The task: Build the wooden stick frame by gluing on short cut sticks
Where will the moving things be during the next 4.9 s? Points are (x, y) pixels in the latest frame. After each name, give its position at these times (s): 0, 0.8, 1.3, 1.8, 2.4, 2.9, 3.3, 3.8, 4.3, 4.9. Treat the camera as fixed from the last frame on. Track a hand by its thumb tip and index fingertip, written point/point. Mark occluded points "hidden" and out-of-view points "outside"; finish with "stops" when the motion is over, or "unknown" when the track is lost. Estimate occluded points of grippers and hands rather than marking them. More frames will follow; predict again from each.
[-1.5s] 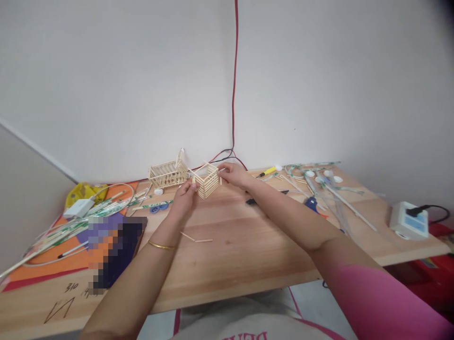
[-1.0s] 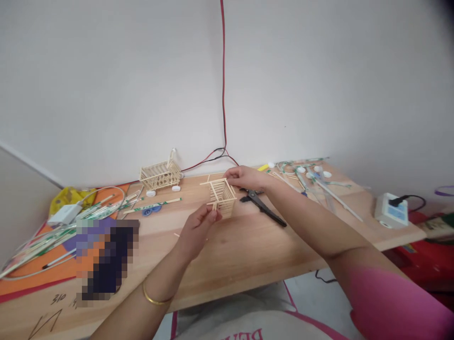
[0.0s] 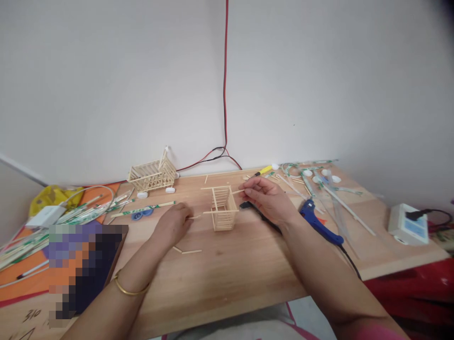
blue hot glue gun: (314, 217) (314, 217) (314, 217) (314, 217) (314, 217) (314, 217) (310, 216) (329, 206) (308, 184) (407, 168)
short wooden stick: (238, 191) (221, 187) (223, 183) (224, 187) (219, 192) (222, 191) hidden hidden hidden hidden
left hand: (189, 219)/(192, 222) (216, 191)/(216, 195) (213, 191)/(215, 196) (216, 190)/(217, 197) (210, 195)/(211, 200) (219, 194)/(220, 198) (213, 191)/(216, 190) (212, 190)/(215, 193) (215, 187)/(218, 189) (268, 191)/(269, 198)
right hand: (246, 191)/(245, 188) (228, 189)/(228, 187) (236, 184)/(233, 181) (232, 190)/(231, 191) (227, 192)/(226, 194) (226, 192)/(226, 196) (304, 201)/(299, 199) (323, 217)/(325, 201) (295, 189)/(292, 194) (366, 173)/(365, 178)

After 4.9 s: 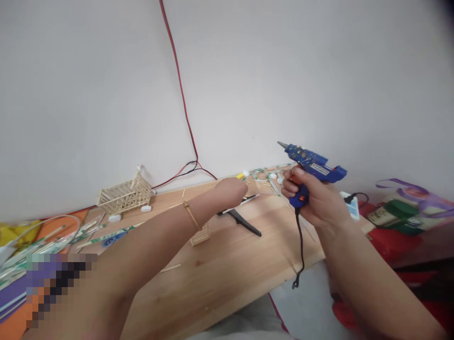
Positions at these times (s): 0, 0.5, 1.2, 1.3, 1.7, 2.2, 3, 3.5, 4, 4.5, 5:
blue hot glue gun: (312, 166) (267, 183) (228, 198) (229, 197) (228, 198) (229, 198) (229, 198) (236, 194) (232, 197) (231, 199) (228, 209)
short wooden stick: hidden (199, 195) (195, 197) (195, 197) (195, 197) (195, 197) (195, 196) (186, 187) (188, 187) (189, 187) (184, 186)
left hand: (236, 197)/(238, 202) (197, 196)/(201, 199) (190, 199)/(191, 203) (190, 200)/(191, 203) (190, 198)/(190, 203) (190, 199)/(191, 204) (190, 196)/(191, 201) (189, 190)/(187, 187) (191, 187)/(189, 187) (191, 186)/(188, 185) (185, 193)/(184, 190)

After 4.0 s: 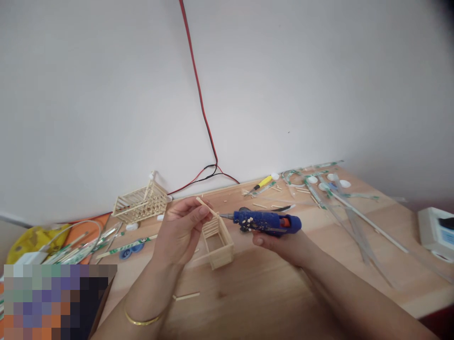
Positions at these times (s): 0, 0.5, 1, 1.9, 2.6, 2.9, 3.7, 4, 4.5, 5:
blue hot glue gun: (267, 222) (264, 223) (257, 230) (260, 274) stops
short wooden stick: (206, 207) (207, 207) (201, 201) (203, 209) (212, 212) (212, 208) (206, 218) stops
left hand: (209, 208)/(207, 206) (210, 207)/(206, 204) (203, 211)/(201, 206) (202, 215)/(200, 218) (207, 214)/(207, 207) (210, 217)/(212, 200) (191, 219)/(197, 221) (192, 222)/(198, 225) (199, 219)/(203, 227) (198, 217)/(201, 224)
right hand: (249, 239)/(251, 232) (247, 240)/(247, 229) (268, 243)/(260, 235) (279, 293)/(266, 271) (221, 213)/(211, 209) (221, 215)/(216, 217) (220, 217)/(216, 219) (220, 218)/(216, 220) (219, 217)/(214, 219) (220, 218)/(214, 215)

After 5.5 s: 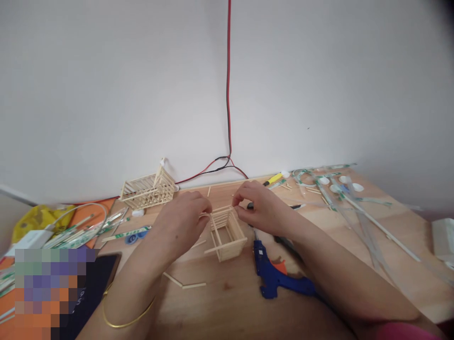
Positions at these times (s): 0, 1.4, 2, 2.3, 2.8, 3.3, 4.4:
blue hot glue gun: (269, 274) (269, 274) (271, 279) (269, 274) (329, 235) (279, 227) (279, 223)
short wooden stick: (194, 240) (194, 240) (194, 240) (200, 243) (176, 237) (193, 214) (206, 210)
left hand: (204, 215)/(209, 218) (207, 210)/(192, 221) (185, 241)/(182, 250) (195, 248)/(194, 253) (175, 239)/(174, 245) (186, 217)/(188, 220) (196, 209)/(198, 219)
right hand: (239, 206)/(235, 208) (256, 203)/(254, 208) (290, 286)/(275, 265) (292, 290)/(273, 271) (302, 245)/(297, 234) (252, 245)/(264, 235) (256, 237)/(273, 234)

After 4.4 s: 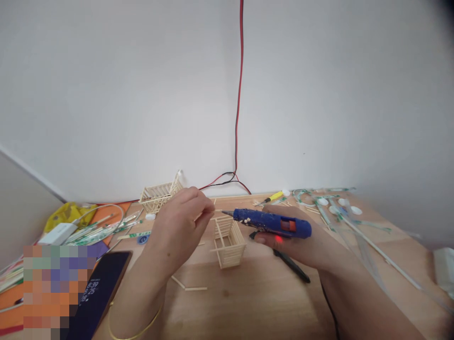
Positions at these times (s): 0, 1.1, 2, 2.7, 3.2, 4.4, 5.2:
blue hot glue gun: (272, 223) (277, 222) (285, 216) (273, 296) (275, 301) stops
short wooden stick: (216, 210) (213, 195) (208, 192) (233, 215) (238, 216) hidden (223, 218)
left hand: (209, 209)/(210, 217) (216, 194)/(214, 197) (212, 192)/(211, 194) (228, 219)/(229, 208) (233, 221)/(240, 211) (234, 224)/(241, 222) (208, 219)/(211, 226)
right hand: (255, 235)/(268, 235) (254, 237)/(264, 232) (270, 235)/(278, 222) (291, 325)/(280, 296) (246, 227)/(242, 222) (246, 226)/(243, 227) (235, 221)/(234, 224)

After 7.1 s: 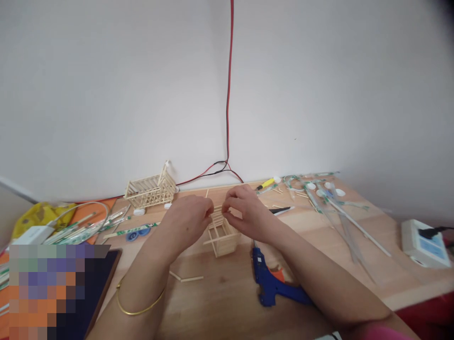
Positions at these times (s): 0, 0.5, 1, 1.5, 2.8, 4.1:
blue hot glue gun: (268, 280) (268, 280) (268, 280) (268, 279) (266, 238) (271, 235)
short wooden stick: (192, 238) (192, 238) (192, 238) (190, 236) (212, 220) (218, 201)
left hand: (208, 215)/(209, 219) (202, 211)/(202, 218) (177, 232)/(178, 241) (181, 237)/(182, 239) (206, 223)/(213, 221) (222, 202)/(219, 205)
right hand: (227, 212)/(225, 214) (253, 206)/(241, 205) (286, 244)/(280, 246) (291, 300)/(272, 284) (252, 249)/(255, 244) (255, 248)/(259, 241)

